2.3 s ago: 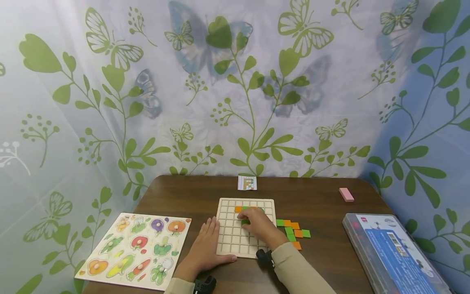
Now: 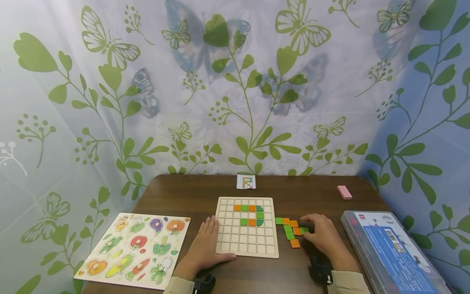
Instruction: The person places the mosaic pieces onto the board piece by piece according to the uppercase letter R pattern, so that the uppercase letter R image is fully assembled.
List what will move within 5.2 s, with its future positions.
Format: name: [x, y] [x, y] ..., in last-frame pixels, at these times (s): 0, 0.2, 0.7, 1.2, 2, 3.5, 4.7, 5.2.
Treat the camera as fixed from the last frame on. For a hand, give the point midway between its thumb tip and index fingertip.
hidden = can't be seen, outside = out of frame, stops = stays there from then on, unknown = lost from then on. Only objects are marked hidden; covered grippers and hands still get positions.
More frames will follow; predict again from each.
green square mosaic tile: [304, 230] [304, 230] [305, 231] [304, 231] [304, 233] [304, 231] [278, 225] [252, 217]
right hand: [307, 229] [307, 231] [307, 235] [307, 235] [308, 235] [308, 234] [279, 228] [254, 220]

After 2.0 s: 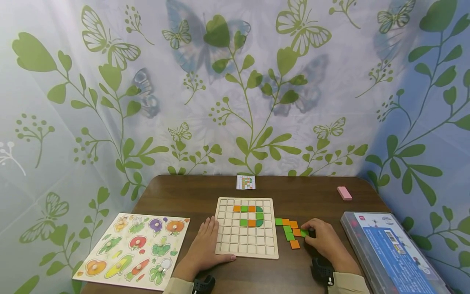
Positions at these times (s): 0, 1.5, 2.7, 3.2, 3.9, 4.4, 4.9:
green square mosaic tile: [304, 234] [304, 232] [278, 226] [252, 217] [237, 216] stops
right hand: [308, 236] [308, 234] [279, 229] [254, 221] [238, 218] stops

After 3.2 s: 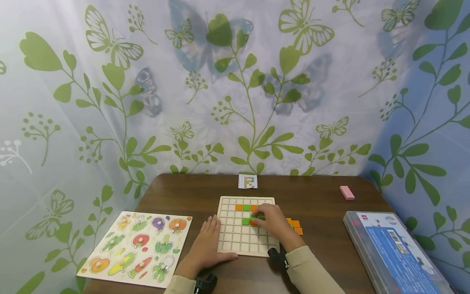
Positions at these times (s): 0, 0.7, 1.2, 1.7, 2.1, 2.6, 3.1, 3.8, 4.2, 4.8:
green square mosaic tile: [254, 216] [239, 215] stops
right hand: [256, 220] [240, 217] [240, 216] [239, 216] [243, 218] [258, 218] [279, 222] [304, 225] [305, 229] [303, 234]

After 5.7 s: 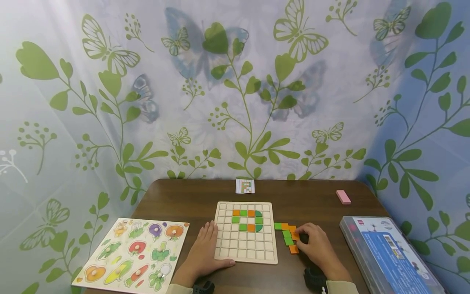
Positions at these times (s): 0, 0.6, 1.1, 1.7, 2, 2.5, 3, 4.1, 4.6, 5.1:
orange square mosaic tile: [295, 236] [295, 237] [294, 237] [278, 234] [267, 235] [249, 231] [236, 226] stops
right hand: [300, 240] [298, 240] [298, 239] [281, 239] [270, 238] [252, 234] [239, 228] [238, 229] [239, 229] [248, 229]

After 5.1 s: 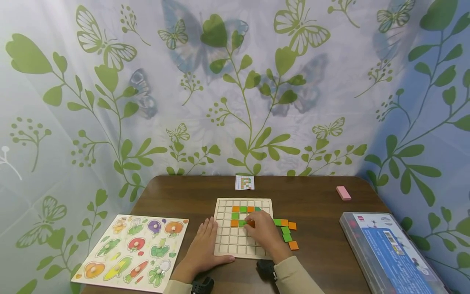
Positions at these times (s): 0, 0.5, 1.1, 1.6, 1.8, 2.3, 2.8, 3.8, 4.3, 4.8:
right hand: [248, 226] [261, 225] [276, 226] [284, 227] [287, 227] [288, 230] [288, 232] [287, 238] stops

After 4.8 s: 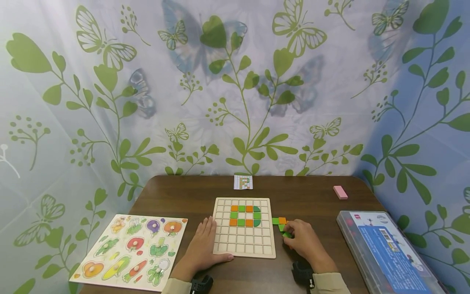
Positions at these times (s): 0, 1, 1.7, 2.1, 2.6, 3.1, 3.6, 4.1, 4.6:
green square mosaic tile: [286, 235] [279, 233] [250, 230] [236, 229] [233, 229] stops
right hand: [288, 237] [280, 234] [249, 233] [236, 233] [233, 232] [234, 232] [240, 231] [257, 229] [274, 229]

